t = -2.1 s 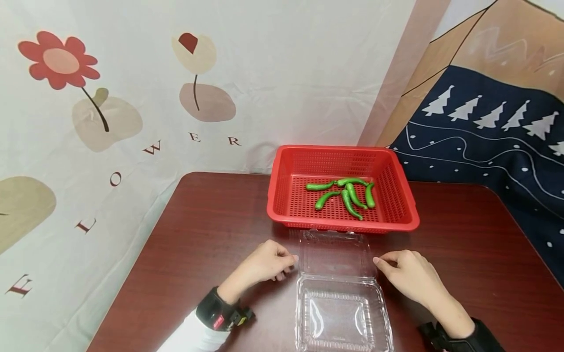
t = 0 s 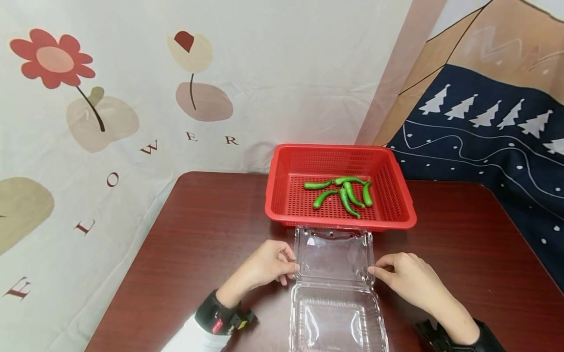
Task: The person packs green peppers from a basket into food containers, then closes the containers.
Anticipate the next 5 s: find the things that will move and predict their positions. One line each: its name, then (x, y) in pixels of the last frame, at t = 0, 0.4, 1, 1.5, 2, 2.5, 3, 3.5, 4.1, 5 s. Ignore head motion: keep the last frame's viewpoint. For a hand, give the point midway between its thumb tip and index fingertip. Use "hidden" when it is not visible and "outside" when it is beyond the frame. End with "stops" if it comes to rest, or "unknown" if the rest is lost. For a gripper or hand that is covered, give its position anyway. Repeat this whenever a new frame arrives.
clear plastic clamshell container: (335, 294) (336, 297) (333, 299) (331, 288) (326, 283) (316, 279) (312, 278) stops
left hand: (298, 270) (297, 276) (294, 280) (295, 266) (289, 265) (276, 266) (271, 267) stops
right hand: (374, 275) (374, 278) (375, 286) (371, 273) (368, 267) (389, 229) (379, 187) (361, 167) (364, 185) (359, 190)

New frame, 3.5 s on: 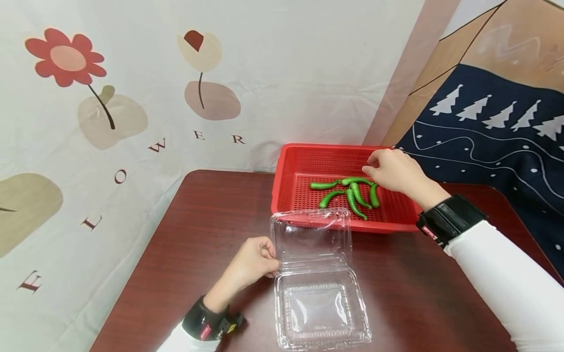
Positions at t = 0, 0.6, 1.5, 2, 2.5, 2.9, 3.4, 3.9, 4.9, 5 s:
green pepper: (374, 197) (374, 197) (368, 199) (368, 201) (364, 197) (362, 194) (354, 179) (355, 166) (350, 184) (347, 192)
right hand: (368, 168) (371, 186) (366, 191) (365, 192) unknown

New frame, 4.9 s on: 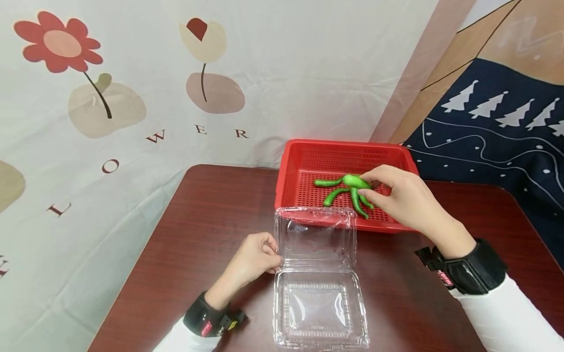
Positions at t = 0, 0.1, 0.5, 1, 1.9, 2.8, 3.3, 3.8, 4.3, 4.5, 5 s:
green pepper: (360, 183) (356, 191) (340, 225) (321, 264) (314, 292) (313, 286) (318, 284) stops
right hand: (363, 190) (360, 197) (342, 233) (324, 270) (326, 299) (319, 293) (322, 238) (343, 181) (343, 158) (345, 160) (354, 176)

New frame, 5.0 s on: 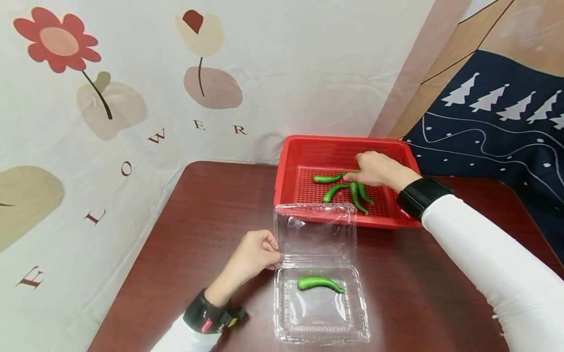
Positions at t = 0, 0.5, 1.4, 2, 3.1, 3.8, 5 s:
pair of green peppers: (360, 197) (360, 197) (366, 196) (368, 198) (368, 162) (361, 173) (320, 272)
right hand: (354, 173) (356, 189) (360, 196) (362, 199) (367, 167) (357, 178) (316, 276)

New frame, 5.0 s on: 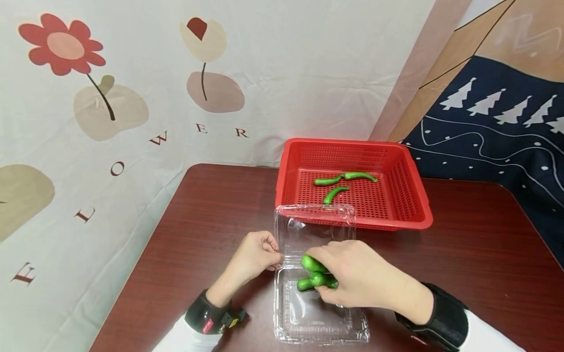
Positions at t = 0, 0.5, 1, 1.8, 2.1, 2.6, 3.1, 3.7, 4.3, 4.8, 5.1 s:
pair of green peppers: (321, 273) (312, 296) (309, 300) (311, 300) (314, 299) stops
green pepper: (360, 175) (360, 175) (360, 175) (360, 175) (360, 175) (360, 175) (360, 175) (360, 175) (360, 175) (348, 171) (350, 173)
right hand: (316, 277) (311, 300) (313, 307) (315, 307) (317, 299) (322, 249) (337, 189) (339, 163) (345, 163) (356, 179) (360, 178)

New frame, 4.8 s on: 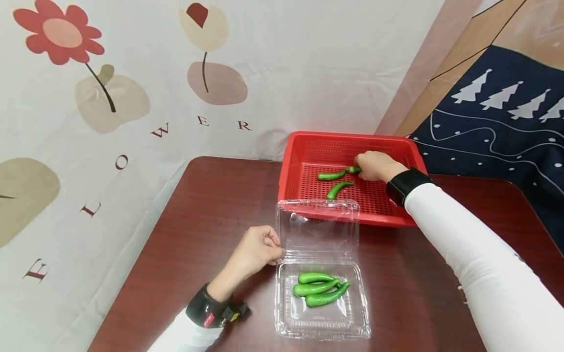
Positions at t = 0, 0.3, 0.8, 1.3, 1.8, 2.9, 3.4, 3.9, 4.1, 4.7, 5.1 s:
green pepper: (357, 169) (358, 171) (360, 162) (361, 153) (366, 151) (359, 187) (342, 235) (323, 283) (320, 295) (320, 315) (319, 320)
right hand: (361, 175) (365, 173) (364, 168) (365, 158) (368, 157) (360, 194) (343, 237) (324, 285) (323, 297) (328, 320) (330, 321)

